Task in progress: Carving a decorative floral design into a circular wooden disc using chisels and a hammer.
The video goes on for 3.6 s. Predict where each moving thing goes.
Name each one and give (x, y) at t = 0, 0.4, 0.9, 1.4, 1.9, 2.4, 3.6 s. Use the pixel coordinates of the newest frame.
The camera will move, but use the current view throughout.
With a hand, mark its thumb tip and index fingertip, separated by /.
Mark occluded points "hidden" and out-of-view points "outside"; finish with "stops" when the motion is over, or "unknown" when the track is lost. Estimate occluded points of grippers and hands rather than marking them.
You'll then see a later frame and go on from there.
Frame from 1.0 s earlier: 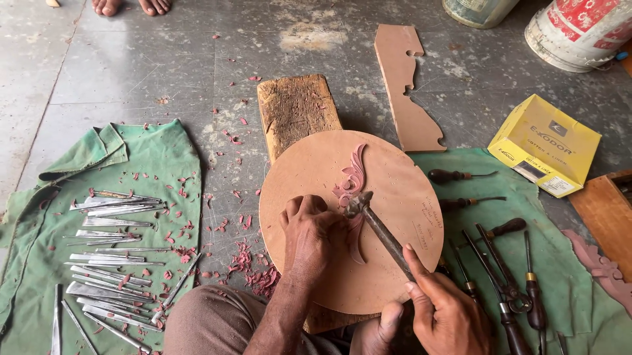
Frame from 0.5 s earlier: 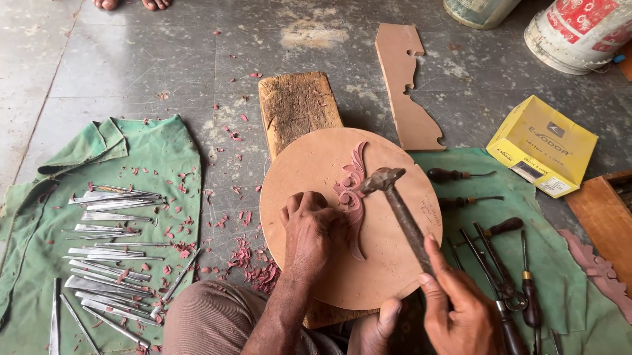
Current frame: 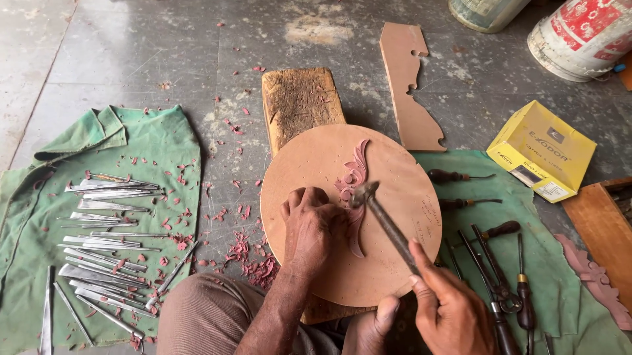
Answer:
metal-headed hammer with dark handle: (393, 234) (400, 224) (399, 226) (393, 235) (395, 237) (494, 274) (532, 236)
round wooden disc with pink floral carving: (352, 215) (352, 215) (352, 215) (352, 215) (352, 215) (356, 202) (289, 194)
left hand: (343, 223)/(345, 213) (340, 223)/(343, 212) (342, 222)/(343, 212) (342, 221)/(344, 212) (345, 220)/(346, 209) (293, 189)/(267, 175) (354, 259)/(338, 251)
right hand: (412, 277)/(415, 238) (413, 278)/(417, 239) (414, 279)/(420, 240) (412, 282)/(413, 239) (416, 284)/(418, 241) (508, 318)/(502, 290) (526, 246)/(536, 239)

